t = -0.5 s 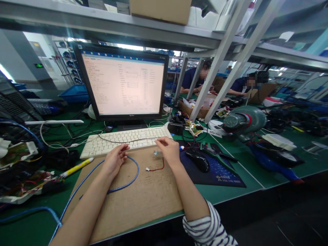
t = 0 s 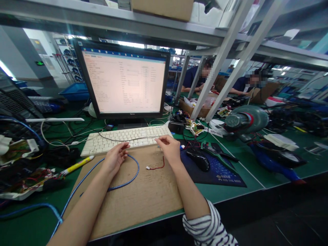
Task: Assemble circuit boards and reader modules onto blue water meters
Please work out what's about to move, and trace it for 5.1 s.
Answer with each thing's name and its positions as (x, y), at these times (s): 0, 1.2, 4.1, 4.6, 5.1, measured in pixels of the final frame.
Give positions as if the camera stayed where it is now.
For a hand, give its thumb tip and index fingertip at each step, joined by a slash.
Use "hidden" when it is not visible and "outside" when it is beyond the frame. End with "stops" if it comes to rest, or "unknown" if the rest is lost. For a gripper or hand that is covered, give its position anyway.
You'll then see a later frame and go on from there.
blue water meter: (275, 158) (275, 158) (279, 169) (247, 175) hidden
white reader module with black bracket and wires: (281, 141) (281, 141) (282, 148) (251, 149) hidden
blue USB cable: (127, 184) (127, 184) (127, 184) (99, 197) (115, 187)
right hand: (156, 140)/(158, 141) (157, 141)/(158, 142) (287, 160)/(283, 163) (265, 170)/(261, 166) unknown

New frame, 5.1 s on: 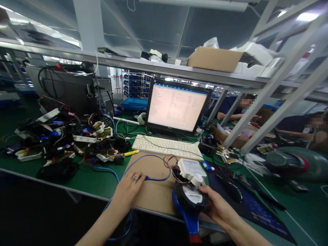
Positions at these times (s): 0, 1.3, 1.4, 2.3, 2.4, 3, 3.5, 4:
blue water meter: hidden (174, 183) (174, 183) (174, 181) (174, 182) (173, 181) (174, 174) (174, 174)
blue USB cable: (150, 178) (146, 137) (150, 136) (164, 140) (164, 141) (164, 141) (162, 142) (162, 147)
black computer mouse: (230, 189) (230, 189) (230, 189) (230, 189) (230, 189) (230, 189) (218, 174) (223, 185)
left hand: (137, 184)/(145, 176) (155, 139)/(147, 133) (158, 139)/(150, 133) (172, 146)/(167, 137) (172, 146)/(168, 137) (170, 148)/(169, 138) (170, 151)/(170, 138) (168, 151)/(167, 141)

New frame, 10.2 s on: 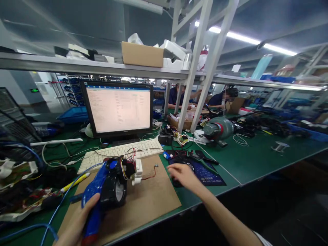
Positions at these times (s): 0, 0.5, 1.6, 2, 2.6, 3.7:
blue water meter: (105, 191) (93, 195) (81, 206) (72, 215) (94, 209) (100, 207)
white reader module with black bracket and wires: (134, 170) (122, 191) (122, 191) (122, 191) (122, 191) (133, 181)
green-handled pliers: (199, 159) (201, 158) (163, 152) (181, 160) (202, 168) (202, 168)
left hand: (101, 190)/(99, 186) (102, 208)/(90, 176) (94, 219)/(73, 187) (54, 216)/(73, 204) (78, 211)/(92, 198) (144, 169)/(149, 168)
right hand: (171, 169)/(168, 168) (198, 162)/(206, 161) (164, 173)/(169, 162) unknown

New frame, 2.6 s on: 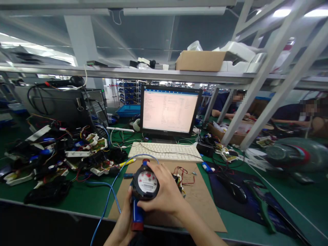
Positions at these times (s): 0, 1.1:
left hand: (133, 185)/(139, 179) (184, 171)/(189, 172)
right hand: (141, 207)/(147, 163) (212, 169)/(211, 162)

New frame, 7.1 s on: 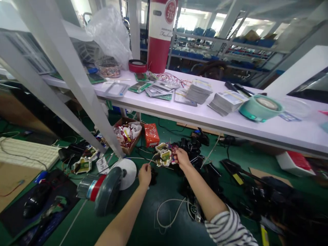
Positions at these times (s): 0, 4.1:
circuit board in white housing with wires: (164, 156) (70, 168)
left hand: (150, 166)/(150, 164) outside

